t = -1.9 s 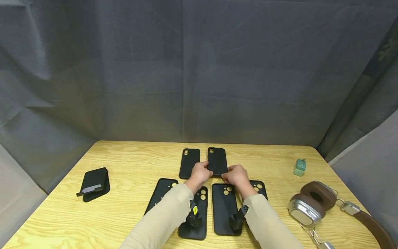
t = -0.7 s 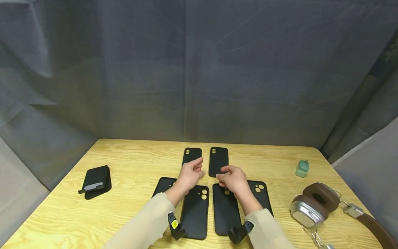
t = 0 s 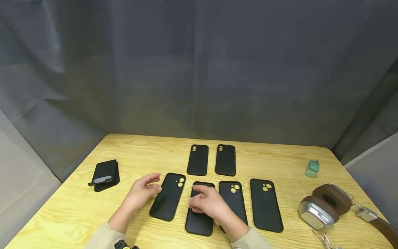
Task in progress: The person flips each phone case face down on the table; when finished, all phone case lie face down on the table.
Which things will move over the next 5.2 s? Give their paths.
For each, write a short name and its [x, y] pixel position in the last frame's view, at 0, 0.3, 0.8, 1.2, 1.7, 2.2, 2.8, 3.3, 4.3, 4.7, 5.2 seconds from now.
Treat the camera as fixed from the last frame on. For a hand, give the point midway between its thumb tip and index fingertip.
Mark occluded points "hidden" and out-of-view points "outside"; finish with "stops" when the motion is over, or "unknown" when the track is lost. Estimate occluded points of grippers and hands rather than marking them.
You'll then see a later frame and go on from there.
left hand: [168, 179] [163, 188] [163, 191] [164, 191] [166, 187] [177, 188] [181, 189] [173, 187] [163, 185] [163, 188] [163, 192]
right hand: [197, 191] [188, 197] [182, 201] [182, 201] [177, 202] [175, 201] [173, 201] [175, 200] [178, 202] stops

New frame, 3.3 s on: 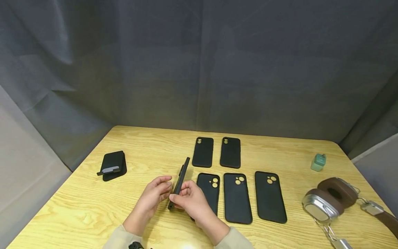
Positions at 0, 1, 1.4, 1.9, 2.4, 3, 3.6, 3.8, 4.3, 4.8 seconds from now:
black phone case: [180, 183] [172, 180] [172, 183] [171, 185] [171, 187] [169, 184] stops
left hand: [178, 179] [168, 176] [169, 179] [169, 183] [170, 185] [180, 175] [199, 180] [202, 183] stops
right hand: [180, 190] [184, 192] [184, 191] [183, 193] [183, 197] [194, 189] [215, 195] [219, 198] [220, 203] [222, 204]

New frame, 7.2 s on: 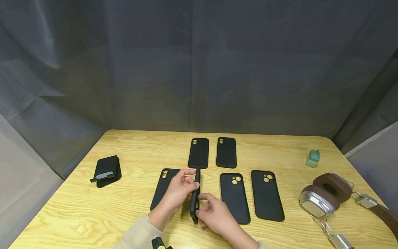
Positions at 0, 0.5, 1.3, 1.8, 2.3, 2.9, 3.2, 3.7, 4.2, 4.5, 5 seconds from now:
black phone case: [195, 194] [197, 194] [199, 193] [200, 188] [199, 184] [197, 187] [198, 191] [200, 194] [199, 195] [199, 195] [197, 192]
left hand: [203, 176] [204, 176] [199, 180] [202, 187] [196, 183] [193, 184] [194, 189] [197, 195] [197, 198] [197, 196] [204, 192]
right hand: [202, 202] [199, 204] [202, 201] [204, 198] [210, 198] [212, 203] [213, 203] [214, 204] [211, 206] [212, 205] [220, 193]

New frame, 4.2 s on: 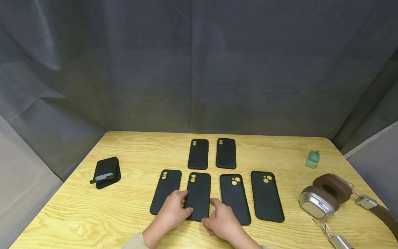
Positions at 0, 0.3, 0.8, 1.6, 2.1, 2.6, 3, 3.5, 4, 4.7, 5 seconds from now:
black phone case: [235, 199] [235, 199] [235, 199] [235, 199] [235, 199] [235, 199] [235, 199] [232, 196] [229, 193] [224, 196] [225, 196]
left hand: [197, 199] [196, 198] [204, 193] [223, 195] [226, 188] [229, 187] [227, 187] [225, 182] [228, 178] stops
right hand: [211, 207] [211, 206] [219, 194] [250, 201] [250, 209] [252, 210] [253, 210] [251, 207] [243, 209] [235, 211] [234, 210]

